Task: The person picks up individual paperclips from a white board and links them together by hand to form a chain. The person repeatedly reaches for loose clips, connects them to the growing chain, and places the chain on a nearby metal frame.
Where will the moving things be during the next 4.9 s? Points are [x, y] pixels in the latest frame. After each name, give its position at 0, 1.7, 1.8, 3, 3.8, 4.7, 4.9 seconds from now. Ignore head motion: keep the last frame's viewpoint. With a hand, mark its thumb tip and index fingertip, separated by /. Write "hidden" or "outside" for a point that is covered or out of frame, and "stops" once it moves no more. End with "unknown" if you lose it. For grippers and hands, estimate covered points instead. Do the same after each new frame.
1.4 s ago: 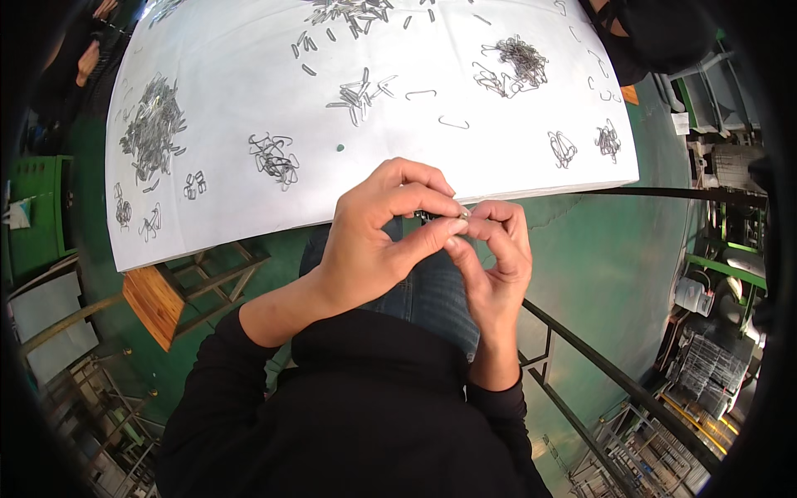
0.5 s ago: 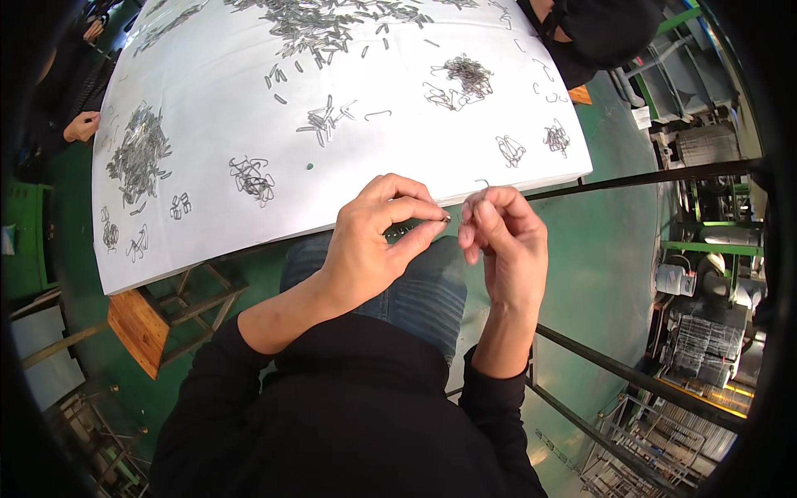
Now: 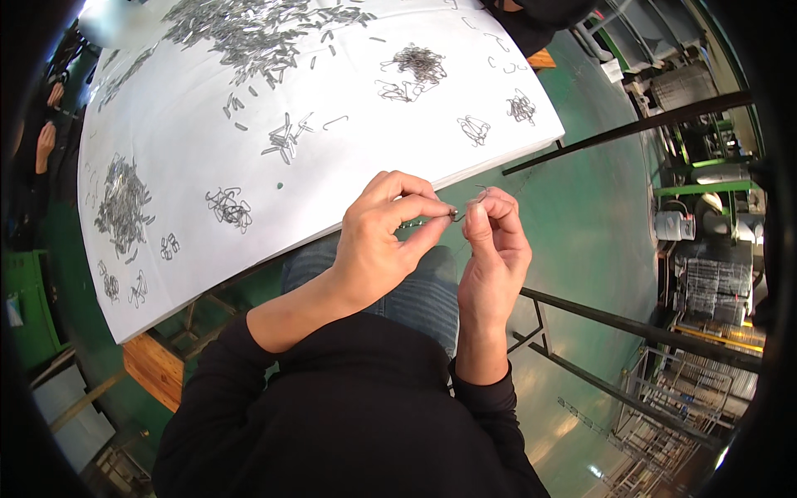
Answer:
long metal clip chain: [417, 223] [639, 464] [637, 463] [655, 477] [633, 457] stops
left hand: [438, 222]/[444, 213] [526, 135]/[542, 127] [531, 140]/[547, 133] [595, 238]/[601, 234] [582, 245]/[590, 241] [563, 275]/[568, 273] [562, 274]/[566, 272]

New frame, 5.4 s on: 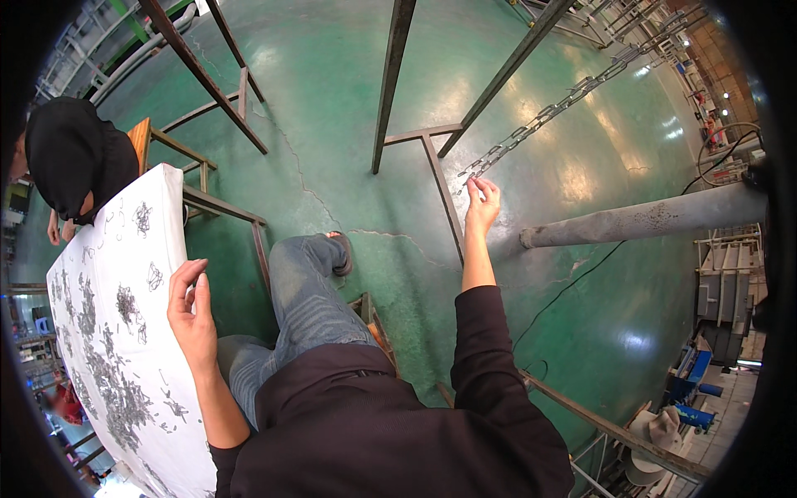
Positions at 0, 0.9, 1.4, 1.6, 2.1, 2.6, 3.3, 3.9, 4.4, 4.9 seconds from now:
short metal clip chain: [468, 178] [361, 208] [145, 358] [140, 380] [149, 410] [138, 428] [134, 441] [154, 450] [157, 438] [150, 419]
small bunch of wire hooks: hidden [139, 338] [139, 338] [139, 338] [139, 338] [136, 346] [132, 358] [166, 364] stops
left hand: [200, 279]/[204, 264] [184, 375]/[178, 375] [173, 381]/[172, 382] [176, 380]/[176, 380] [158, 387]/[155, 386] [131, 433]/[127, 430] [135, 443]/[129, 442] [161, 454]/[152, 456] [162, 441]/[155, 442] [157, 419]/[144, 423]
right hand: [467, 182]/[472, 180] [358, 202]/[354, 199] [137, 347]/[133, 345] [142, 378]/[138, 376] [149, 409]/[145, 405] [143, 427]/[141, 421] [131, 354]/[120, 345] [159, 335]/[157, 332] [151, 342]/[156, 338] [142, 416]/[140, 414]

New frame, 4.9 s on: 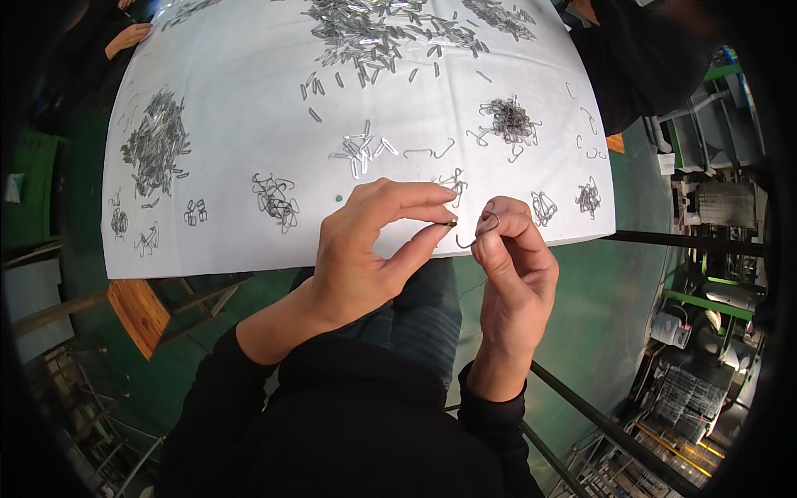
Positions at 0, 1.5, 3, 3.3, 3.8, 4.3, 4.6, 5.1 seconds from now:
short metal clip chain: [448, 224] [434, 300] [431, 299] [438, 302] [437, 298] [430, 293] [444, 288] [429, 287]
flat oval metal clip: hidden hidden hidden hidden [378, 141] [435, 240] [452, 279] hidden
left hand: [435, 230]/[442, 198] [438, 268]/[443, 257] [427, 307]/[431, 294] [429, 303]/[439, 285] [377, 145]/[372, 139] [428, 243]/[429, 235] [443, 285]/[446, 278] [432, 293]/[434, 286]
right hand: [477, 237]/[481, 233] [435, 307]/[441, 305] [455, 309]/[457, 303] [449, 304]/[452, 299] [450, 307]/[456, 303] [439, 296]/[441, 295] [440, 292]/[442, 290] [460, 179]/[467, 180]

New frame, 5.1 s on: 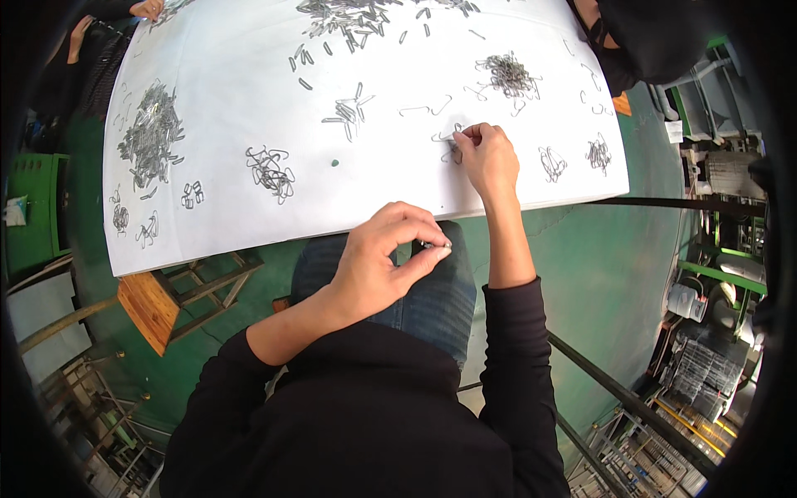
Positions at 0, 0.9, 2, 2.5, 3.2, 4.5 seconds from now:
flat oval metal clip: hidden hidden [348, 112] [426, 189] [451, 240] hidden
left hand: [438, 252]/[439, 243] [439, 247]/[438, 238] [346, 114]/[345, 109] [423, 194]/[423, 188] [441, 249]/[442, 237] [439, 254]/[444, 232]
right hand: [462, 138]/[469, 139] [470, 240]/[461, 238] [459, 252]/[463, 250] [445, 249]/[449, 246] [474, 213]/[480, 204] [461, 250]/[462, 247]

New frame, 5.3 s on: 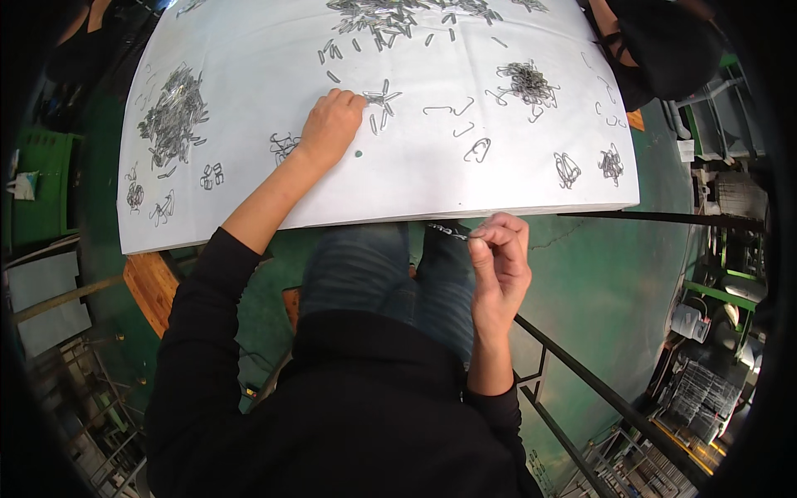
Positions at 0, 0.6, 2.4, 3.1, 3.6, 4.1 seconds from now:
flat oval metal clip: [366, 98] [463, 209] hidden hidden hidden hidden
flat oval metal clip: hidden hidden hidden [445, 174] [470, 216] [459, 231]
left hand: [355, 113]/[359, 104] [453, 216]/[455, 206] [389, 136]/[393, 124] [431, 173]/[435, 168] [453, 225]/[460, 215] [444, 238]/[453, 229]
right hand: [470, 239]/[474, 238] [449, 230]/[456, 226] [473, 243]/[478, 242] [455, 230]/[458, 231] [453, 232]/[461, 228] [471, 113]/[472, 108]

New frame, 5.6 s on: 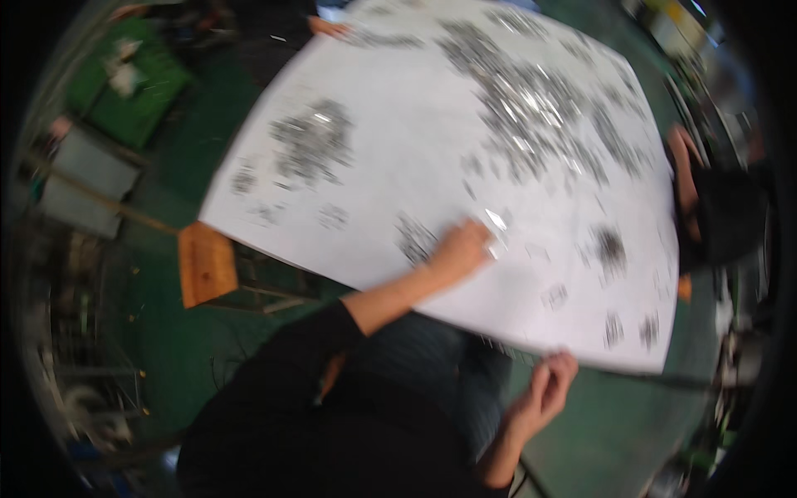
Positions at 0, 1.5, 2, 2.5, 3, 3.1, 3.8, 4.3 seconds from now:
short metal clip chain: hidden [511, 335] [511, 347] [513, 352] [519, 357] [518, 358] [522, 358] [519, 350]
wire hook clip: [537, 250] [537, 250] [540, 278] [547, 358] [543, 362] [541, 366] [539, 366] hidden
flat oval metal clip: hidden hidden hidden hidden hidden hidden [538, 279] [546, 358]
left hand: [488, 259]/[488, 242] [512, 342]/[521, 337] [513, 354]/[521, 349] [519, 359]/[529, 345] [519, 365]/[534, 347] [516, 356]/[531, 339] [528, 282]/[532, 277] [533, 358]/[541, 351]
right hand: [542, 364]/[543, 365] [544, 290]/[547, 285] [539, 283]/[542, 283] [542, 368]/[541, 367] [538, 364]/[540, 361] [538, 368]/[540, 365] [529, 365]/[534, 366] [521, 361]/[529, 361]

